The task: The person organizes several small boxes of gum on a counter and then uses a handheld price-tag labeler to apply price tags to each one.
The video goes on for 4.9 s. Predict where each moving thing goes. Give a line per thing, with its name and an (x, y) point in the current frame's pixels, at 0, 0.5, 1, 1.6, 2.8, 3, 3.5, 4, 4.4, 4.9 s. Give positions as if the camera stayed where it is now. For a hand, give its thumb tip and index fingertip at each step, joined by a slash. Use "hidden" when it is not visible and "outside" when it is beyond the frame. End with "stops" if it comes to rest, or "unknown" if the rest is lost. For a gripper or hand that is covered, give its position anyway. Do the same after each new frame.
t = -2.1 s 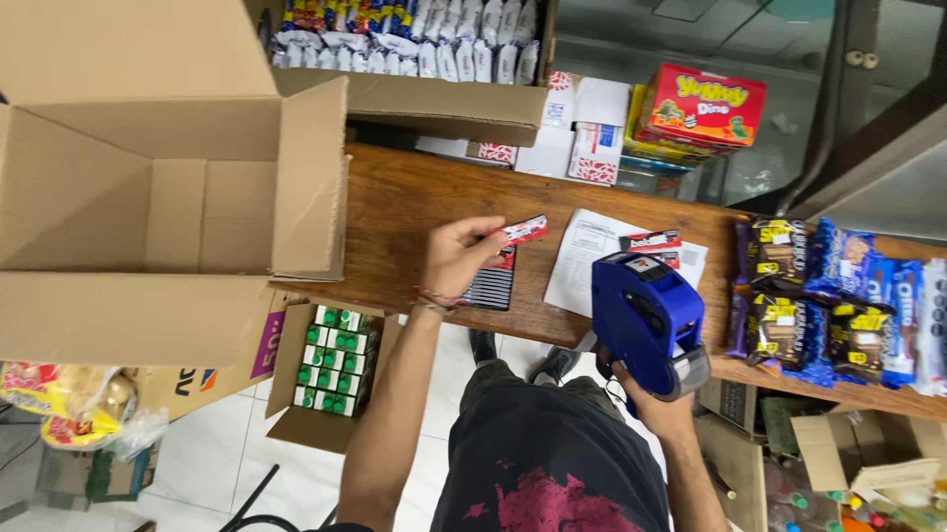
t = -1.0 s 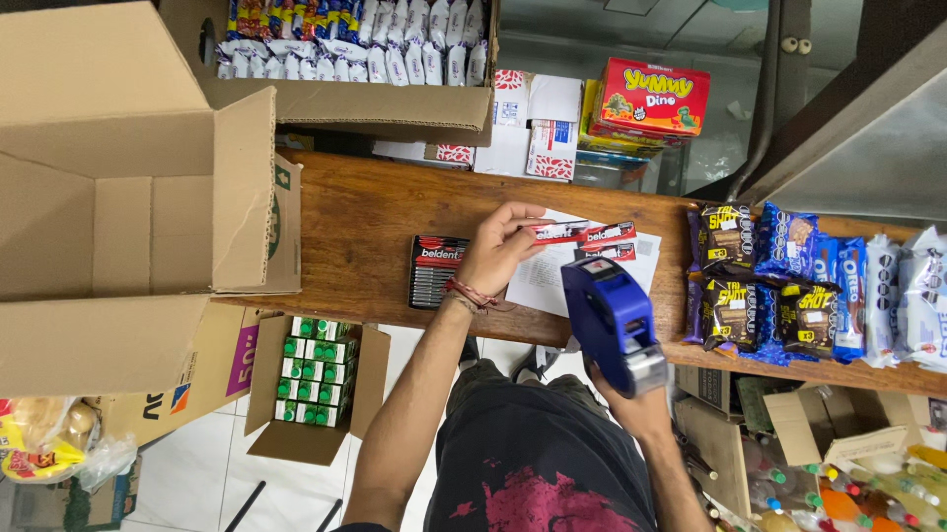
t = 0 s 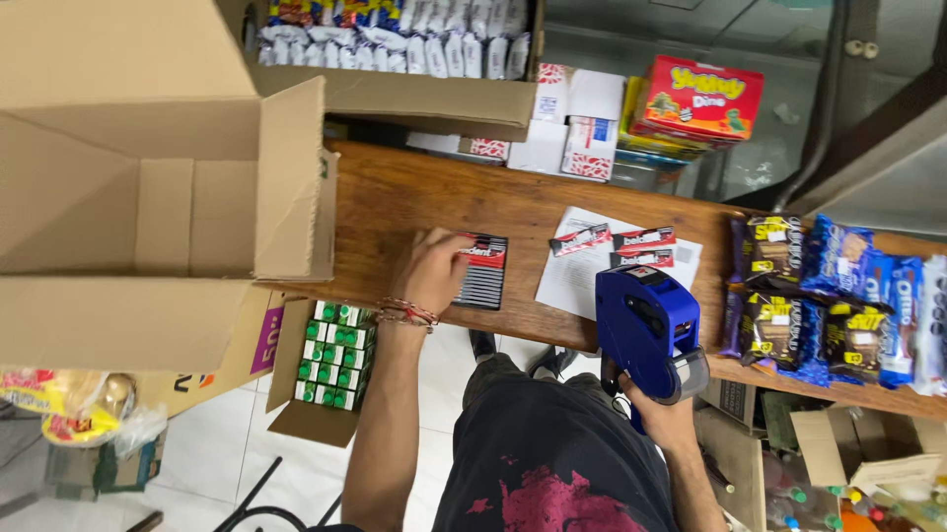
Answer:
blue price-tag labeler: (650, 330) (625, 327) (639, 331) (642, 319) (679, 365) (663, 353) (627, 338) (623, 340) (630, 338) (644, 345)
red Beldent gum pack: (476, 245) (484, 244) (520, 239) (592, 257) (658, 276) stops
red Beldent gum pack: hidden hidden hidden hidden hidden hidden (477, 241) (479, 242) (481, 239) (564, 247)
left hand: (463, 254)/(471, 239) (481, 257)/(477, 238) (514, 245)/(521, 226) (578, 264)/(594, 226) (600, 266)/(594, 259) (493, 241)/(496, 235) (473, 265)/(463, 245) (461, 252)/(462, 246) (476, 250)/(467, 247) (559, 274)/(553, 256)
right hand: (625, 378)/(633, 366) (603, 377)/(607, 363) (612, 378)/(624, 372) (611, 364)/(634, 339) (650, 411)/(662, 402) (638, 400)/(651, 392) (608, 385)/(618, 375) (603, 387)/(611, 377) (610, 386)/(619, 376) (622, 390)/(632, 384)

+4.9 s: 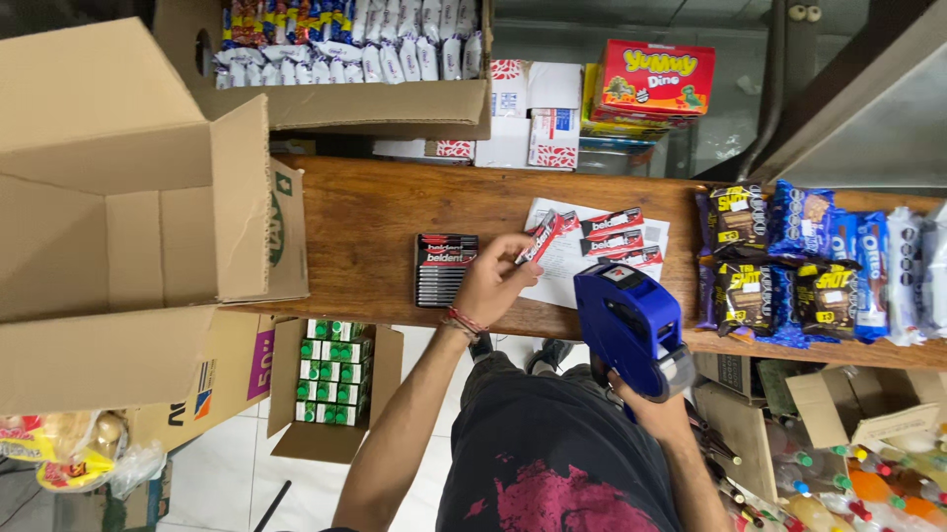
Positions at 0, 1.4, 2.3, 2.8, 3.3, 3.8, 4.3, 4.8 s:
blue price-tag labeler: (632, 328) (673, 322) (622, 309) (614, 312) (614, 310) (608, 308) (609, 293) (656, 329)
red Beldent gum pack: (539, 239) (557, 260) stops
red Beldent gum pack: hidden (445, 244) (453, 243) (455, 246) (448, 246) (531, 233) (563, 237) (552, 240)
left hand: (537, 267)/(530, 250) (542, 260)/(525, 257) (446, 254)/(445, 237) (441, 248)/(449, 246) (438, 250)/(437, 246) (512, 240)/(510, 224) (549, 238)/(549, 217) (534, 247)/(538, 237)
right hand: (615, 375)/(625, 368) (645, 368)/(647, 352) (607, 361)/(613, 354) (600, 362)/(606, 353) (601, 360)/(609, 354) (588, 364)/(603, 346) (588, 352)/(613, 318) (629, 378)/(640, 366)

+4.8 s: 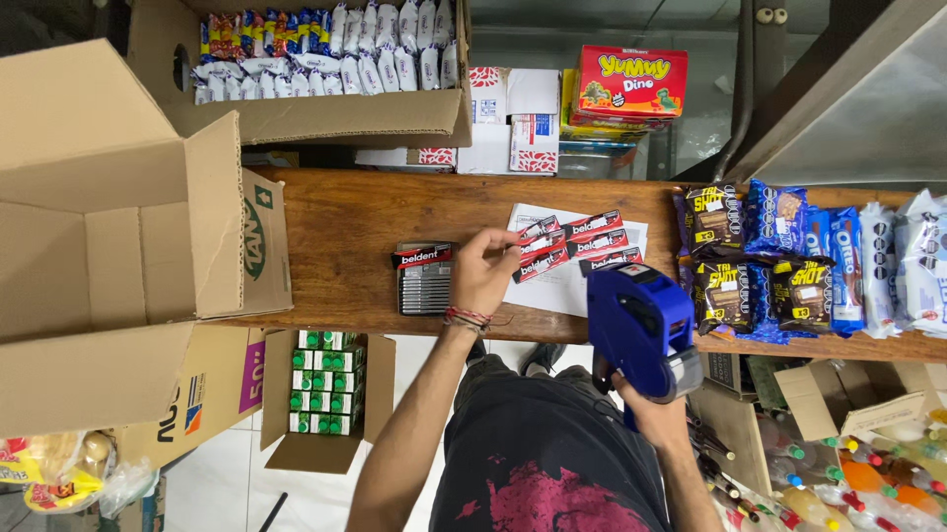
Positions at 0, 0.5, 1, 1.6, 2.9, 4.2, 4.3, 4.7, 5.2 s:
blue price-tag labeler: (642, 328) (644, 327) (623, 313) (598, 311) (667, 340) (597, 317) stops
red Beldent gum pack: (422, 256) (422, 256) (426, 253) (527, 246) (591, 242) stops
left hand: (517, 252)/(521, 241) (518, 262)/(514, 250) (425, 266)/(414, 243) (503, 247)/(508, 230) (584, 247)/(574, 234) (433, 277)/(437, 267) (427, 272)/(432, 261) (441, 259)/(430, 268) (418, 252)/(431, 248)
right hand: (617, 378)/(628, 366) (622, 377)/(627, 365) (606, 362)/(613, 350) (580, 363)/(591, 345) (637, 387)/(639, 375) (580, 366)/(589, 359) stops

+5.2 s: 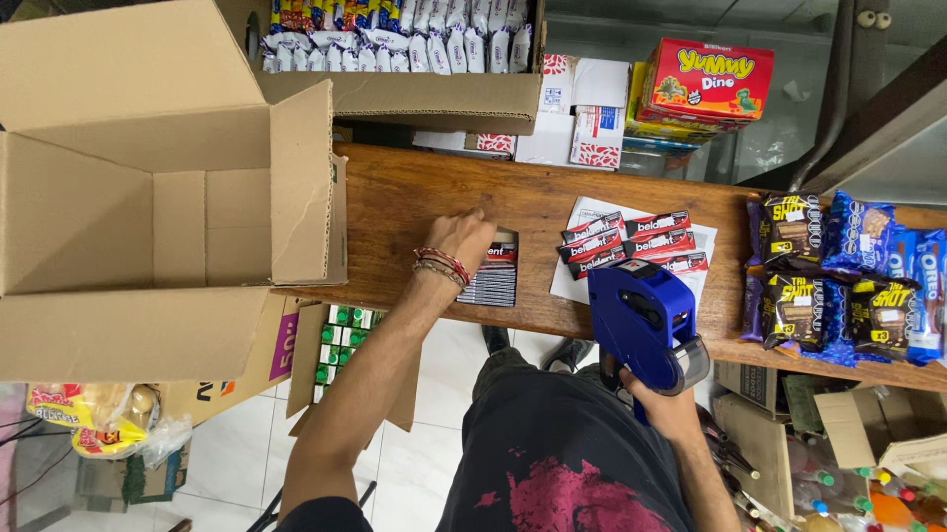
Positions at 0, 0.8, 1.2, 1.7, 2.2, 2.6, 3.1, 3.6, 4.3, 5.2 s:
blue price-tag labeler: (647, 324) (663, 322) (656, 316) (694, 351) (708, 350) (668, 325) (647, 316) (652, 322) (673, 324) (722, 358)
red Beldent gum pack: (487, 248) (584, 245) (608, 251) (614, 254) (645, 266) (675, 261) (675, 261) (675, 261) hidden hidden
red Beldent gum pack: hidden hidden (484, 241) (484, 241) (484, 241) (483, 244) (484, 239) (581, 255) (616, 260) (659, 267)
left hand: (469, 239)/(482, 236) (571, 262)/(578, 234) (592, 261)/(604, 237) (604, 256)/(608, 243) (628, 262)/(619, 245) (456, 248)/(482, 233) (478, 253)/(472, 245) (560, 266)/(568, 246) (604, 265)/(603, 242) (640, 281)/(632, 271)
right hand: (626, 373)/(629, 359) (631, 367)/(651, 346) (630, 368)/(654, 337) (663, 395)/(678, 390) (675, 394)/(684, 381) (645, 373)/(650, 360) (626, 365)/(633, 360) (629, 370)/(638, 367) (640, 369)/(660, 347) (684, 404)/(698, 391)

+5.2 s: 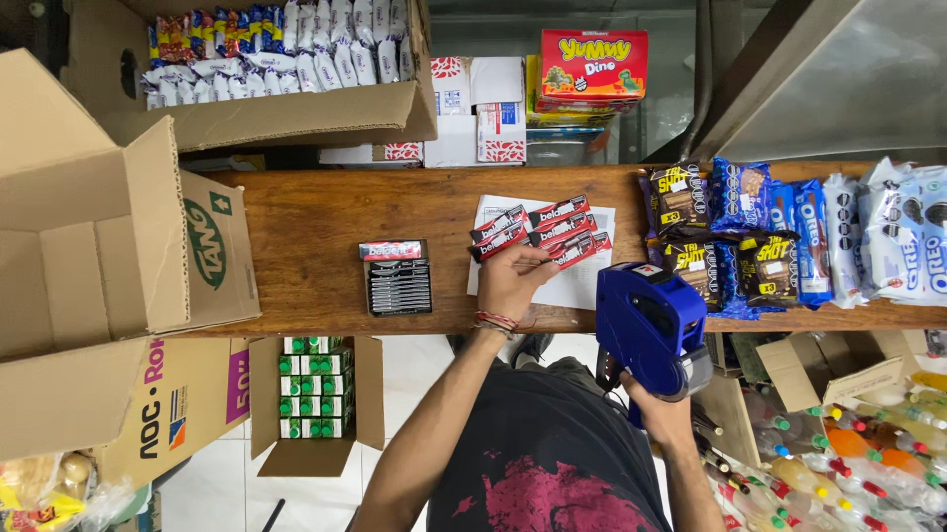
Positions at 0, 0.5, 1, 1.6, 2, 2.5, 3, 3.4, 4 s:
blue price-tag labeler: (653, 327) (623, 316) (589, 312) (579, 293) (587, 317) (650, 319) (602, 318) (576, 316) (576, 313)
red Beldent gum pack: (391, 250) (391, 250) (387, 252) (500, 247) (504, 244) (532, 277) stops
black Beldent gum pack: hidden hidden hidden hidden hidden hidden hidden (386, 268) (384, 240)
left hand: (558, 266)/(549, 258) (427, 253)/(431, 249) (382, 257)/(377, 255) (491, 245)/(495, 239) (493, 244)/(498, 236) (519, 278)/(500, 272) (389, 267)/(388, 256) (404, 272)/(387, 258) (403, 245)/(403, 236)
right hand: (624, 377)/(636, 362) (605, 366)/(612, 353) (576, 362)/(586, 353) (559, 349)/(576, 319) (572, 373)/(592, 346) (622, 370)/(630, 352) (591, 366)/(605, 362) (567, 366)/(576, 361) (565, 361)/(574, 358)

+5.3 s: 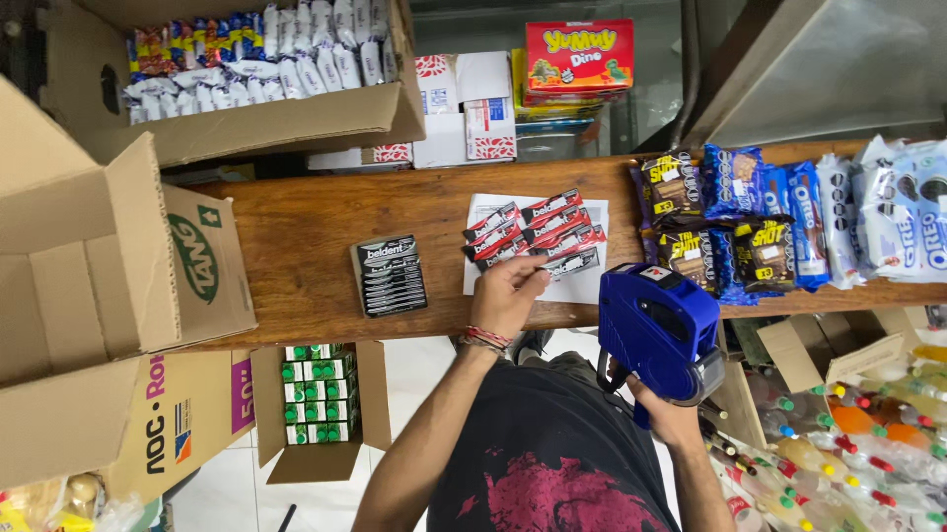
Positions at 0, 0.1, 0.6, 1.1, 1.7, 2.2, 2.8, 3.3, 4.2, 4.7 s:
blue price-tag labeler: (660, 331) (662, 333) (637, 322) (579, 309) (572, 311) (577, 306) (563, 291) (612, 304) (586, 299) (579, 302)
black Beldent gum pack: (386, 250) (386, 250) (386, 250) (400, 244) (392, 254) (434, 255) (490, 256) (485, 223) (495, 206) (495, 206)
left hand: (546, 273)/(549, 259) (558, 279)/(558, 264) (470, 261)/(467, 259) (387, 263)/(390, 244) (406, 275)/(390, 245) (430, 261)/(421, 247) (477, 247)/(485, 234) (468, 236)/(471, 227) (392, 268)/(403, 245) (422, 263)/(410, 256)
right hand: (631, 377)/(632, 361) (635, 378)/(643, 360) (615, 372)/(616, 353) (566, 362)/(577, 356) (556, 362)/(566, 359) (565, 360)/(574, 350) (551, 349)/(572, 312) (596, 361)/(609, 334) (575, 354)/(589, 325) (567, 358)/(579, 331)

